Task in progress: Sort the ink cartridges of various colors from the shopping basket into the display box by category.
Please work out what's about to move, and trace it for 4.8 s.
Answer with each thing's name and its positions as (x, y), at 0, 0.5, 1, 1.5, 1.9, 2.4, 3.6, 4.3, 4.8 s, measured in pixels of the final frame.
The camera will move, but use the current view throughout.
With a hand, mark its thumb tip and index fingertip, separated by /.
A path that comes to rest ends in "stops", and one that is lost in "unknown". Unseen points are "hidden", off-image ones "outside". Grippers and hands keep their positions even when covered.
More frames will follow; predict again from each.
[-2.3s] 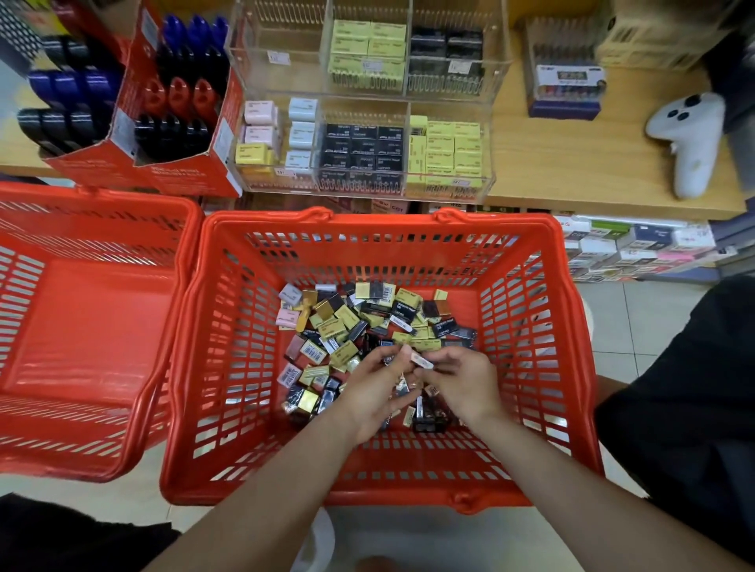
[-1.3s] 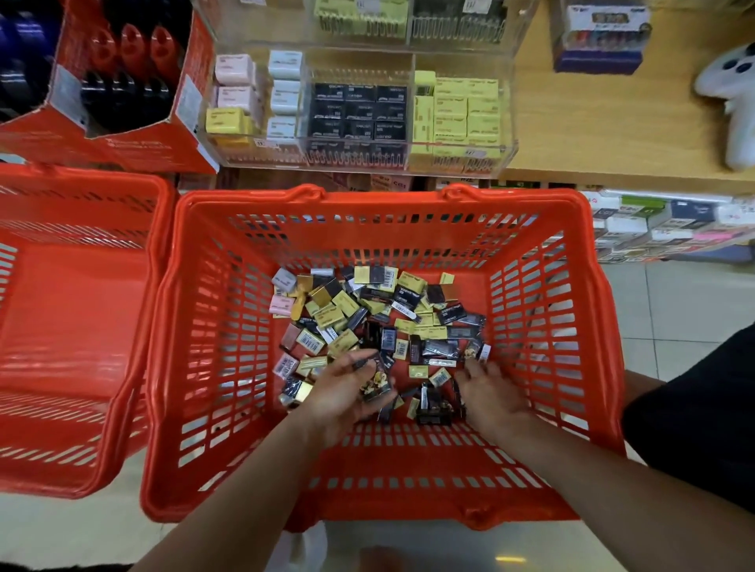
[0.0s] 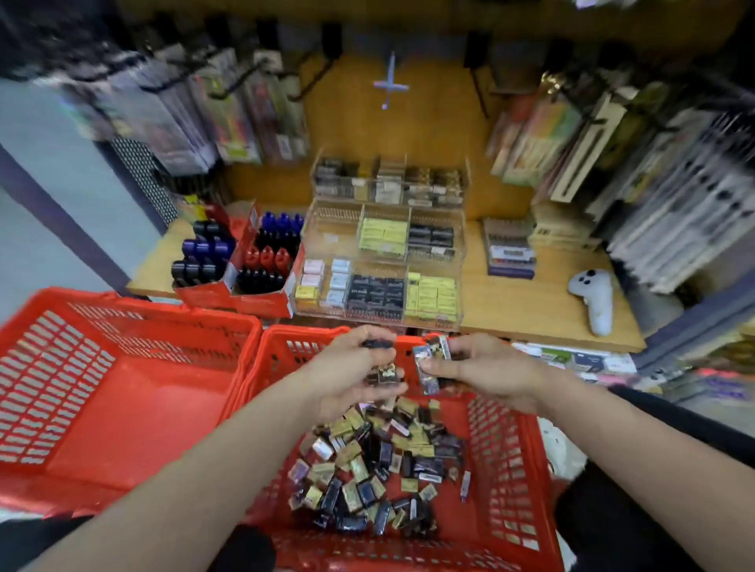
bunch of black and gold packs: (382, 366) (393, 281) (391, 286) (386, 261) (408, 280) (393, 268) (386, 192) (378, 205) (394, 216)
small black and gold pack: (429, 364) (430, 270) (432, 253) (473, 241) (451, 224) (449, 241) (428, 183) hidden hidden
left hand: (398, 356)/(403, 343) (429, 254)/(422, 273) (408, 243)/(413, 250) (393, 219)/(395, 240) (432, 251)/(427, 248) (439, 251)/(437, 244) (392, 191)/(392, 177) (386, 183)/(388, 175) (397, 189)/(394, 169)
right hand: (414, 364)/(419, 367) (398, 279)/(406, 287) (418, 264)/(431, 278) (473, 233)/(458, 237) (461, 227)/(452, 217) (451, 251)/(452, 214) (426, 178)/(429, 174) (424, 180)/(418, 170) (422, 202)/(411, 200)

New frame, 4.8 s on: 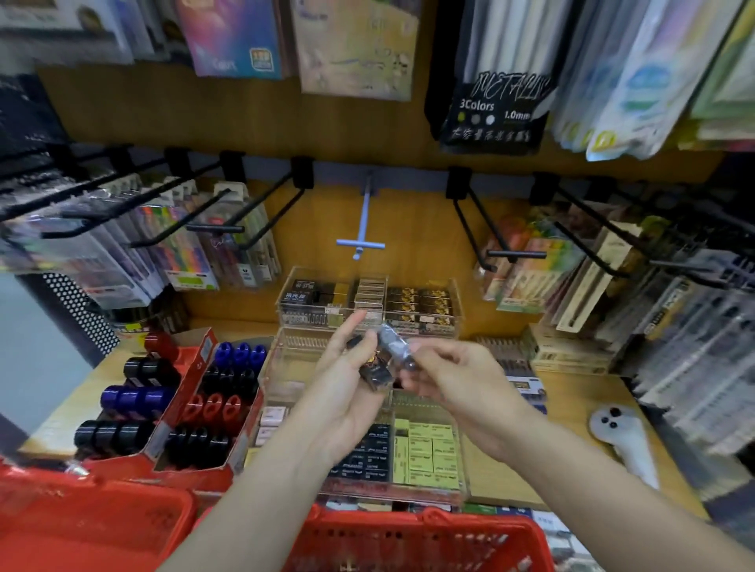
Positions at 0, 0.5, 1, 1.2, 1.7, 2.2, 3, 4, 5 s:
bunch of black and gold packs: (374, 368) (367, 374) (373, 368) (377, 376) (378, 380) (378, 382) (382, 405) (362, 364) (362, 298)
small black and gold pack: (396, 347) (412, 354) (415, 364) (420, 376) (430, 340) (422, 364) (430, 417) (422, 364) (412, 295)
left hand: (377, 335)/(373, 308) (376, 362)/(370, 316) (398, 366)/(384, 316) (413, 367)/(400, 331) (395, 364)/(383, 343) (411, 374)/(402, 342) (432, 420)/(420, 419) (406, 342)/(408, 364) (385, 301)/(380, 302)
right hand: (409, 353)/(395, 349) (424, 348)/(417, 343) (431, 356)/(419, 321) (425, 352)/(413, 333) (438, 352)/(434, 341) (439, 356)/(429, 354) (423, 410)/(398, 388) (427, 369)/(410, 336) (386, 311)/(402, 294)

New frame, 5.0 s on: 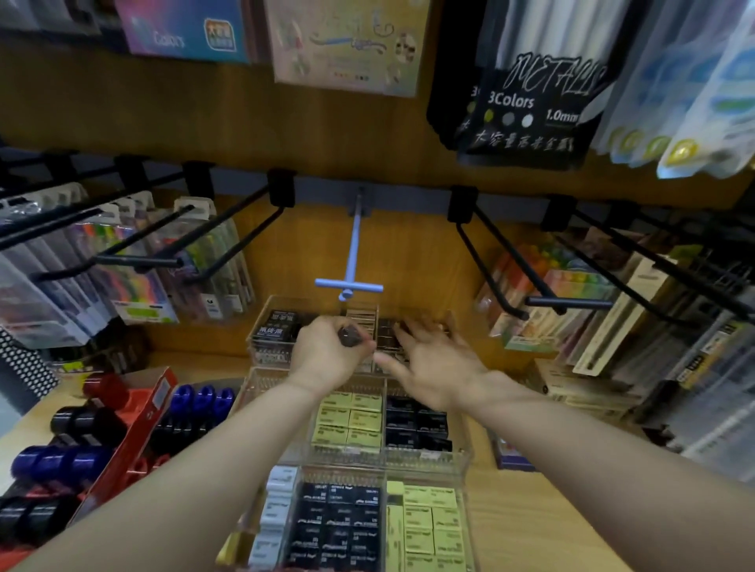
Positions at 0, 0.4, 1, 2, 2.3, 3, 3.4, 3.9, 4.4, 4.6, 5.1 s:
bunch of black and gold packs: (349, 335) (356, 327) (403, 333) (420, 328) (438, 342) (434, 336) (445, 336) (437, 336) (437, 336) (437, 336) hidden
left hand: (377, 338)/(370, 339) (362, 312)/(361, 302) (409, 327)/(403, 307) (410, 314)/(399, 317) (434, 331)/(420, 334) (420, 331)/(401, 328) (438, 336)/(434, 326) (416, 328)/(431, 315) (421, 367)/(427, 336) (400, 461)/(425, 429) outside
right hand: (378, 350)/(395, 328) (395, 346)/(419, 318) (412, 338)/(412, 329) (446, 332)/(439, 316) (452, 391)/(449, 343) (452, 392)/(451, 341) (456, 394)/(451, 340) (458, 393)/(445, 338) (452, 397)/(444, 338) (461, 483)/(439, 421) outside

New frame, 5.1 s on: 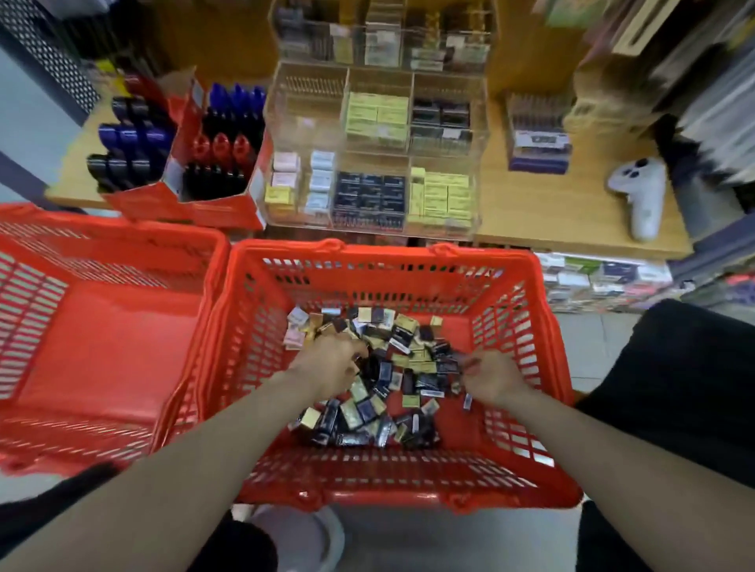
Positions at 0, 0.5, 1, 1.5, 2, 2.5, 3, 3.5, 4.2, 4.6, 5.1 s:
small black and gold pack: hidden hidden (409, 383) (442, 229) (429, 212) (445, 209) (428, 194) (415, 184) (381, 119) hidden hidden
pair of black and gold packs: hidden (422, 425) (431, 384) (476, 233) (514, 189) (505, 200) (480, 173) (464, 165) (480, 81) (443, 37) outside
left hand: (349, 364)/(366, 349) (387, 411)/(399, 404) (417, 373)/(413, 382) (453, 249)/(459, 236) (435, 211)/(434, 195) (467, 214)/(469, 152) (438, 187)/(428, 146) (452, 171)/(429, 145) (415, 39)/(428, 73) (438, 7)/(431, 22) outside
right hand: (466, 375)/(459, 377) (415, 443)/(416, 412) (417, 395)/(426, 382) (464, 209)/(463, 216) (543, 138)/(513, 161) (473, 166)/(470, 166) (492, 170)/(470, 156) (484, 142)/(479, 146) (487, 84)/(490, 65) (441, 39)/(440, 16) (423, 7)/outside

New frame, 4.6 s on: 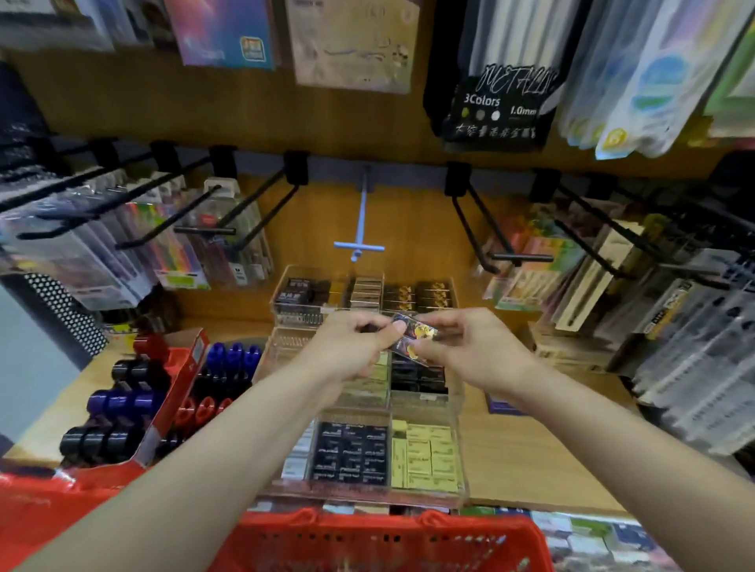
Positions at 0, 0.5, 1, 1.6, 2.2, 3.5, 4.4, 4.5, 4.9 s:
pair of black and gold packs: (412, 337) (403, 290) (401, 296) (402, 291) hidden hidden hidden hidden hidden
left hand: (405, 323)/(401, 327) (390, 278)/(388, 283) (363, 328)/(363, 298) (375, 319)/(365, 295) (384, 290)/(386, 279) (391, 395)/(405, 360) outside outside outside
right hand: (409, 346)/(408, 323) (395, 304)/(401, 272) (388, 304)/(395, 276) (386, 306)/(391, 297) (414, 295)/(415, 291) (430, 408)/(417, 400) outside outside outside

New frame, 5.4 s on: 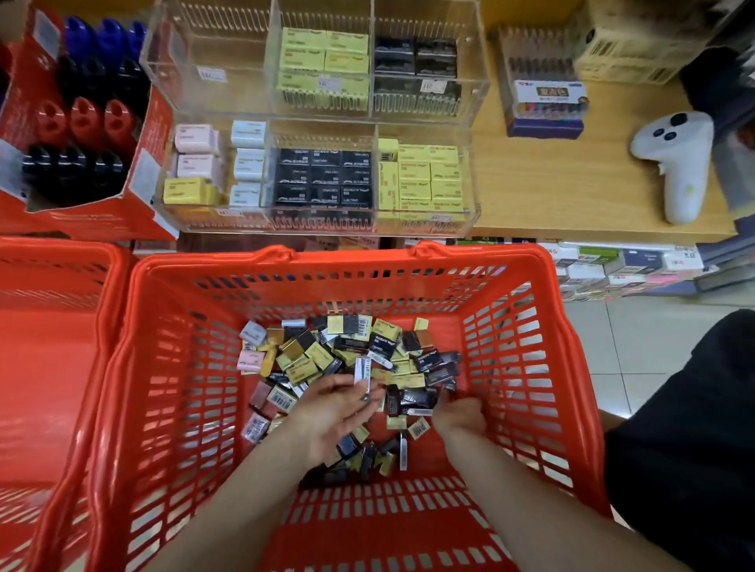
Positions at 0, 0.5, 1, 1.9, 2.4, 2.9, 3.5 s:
small white-labelled pack: (362, 376) (363, 387) (366, 350) (366, 158) outside outside outside
small black and gold pack: hidden (451, 386) (406, 323) (381, 81) outside outside outside
left hand: (369, 385)/(366, 380) (368, 391)/(359, 377) (379, 356)/(373, 337) (364, 128)/(342, 85) outside outside outside
right hand: (442, 389)/(464, 409) (448, 390)/(453, 391) (404, 343)/(407, 327) (409, 94)/(379, 46) outside outside outside

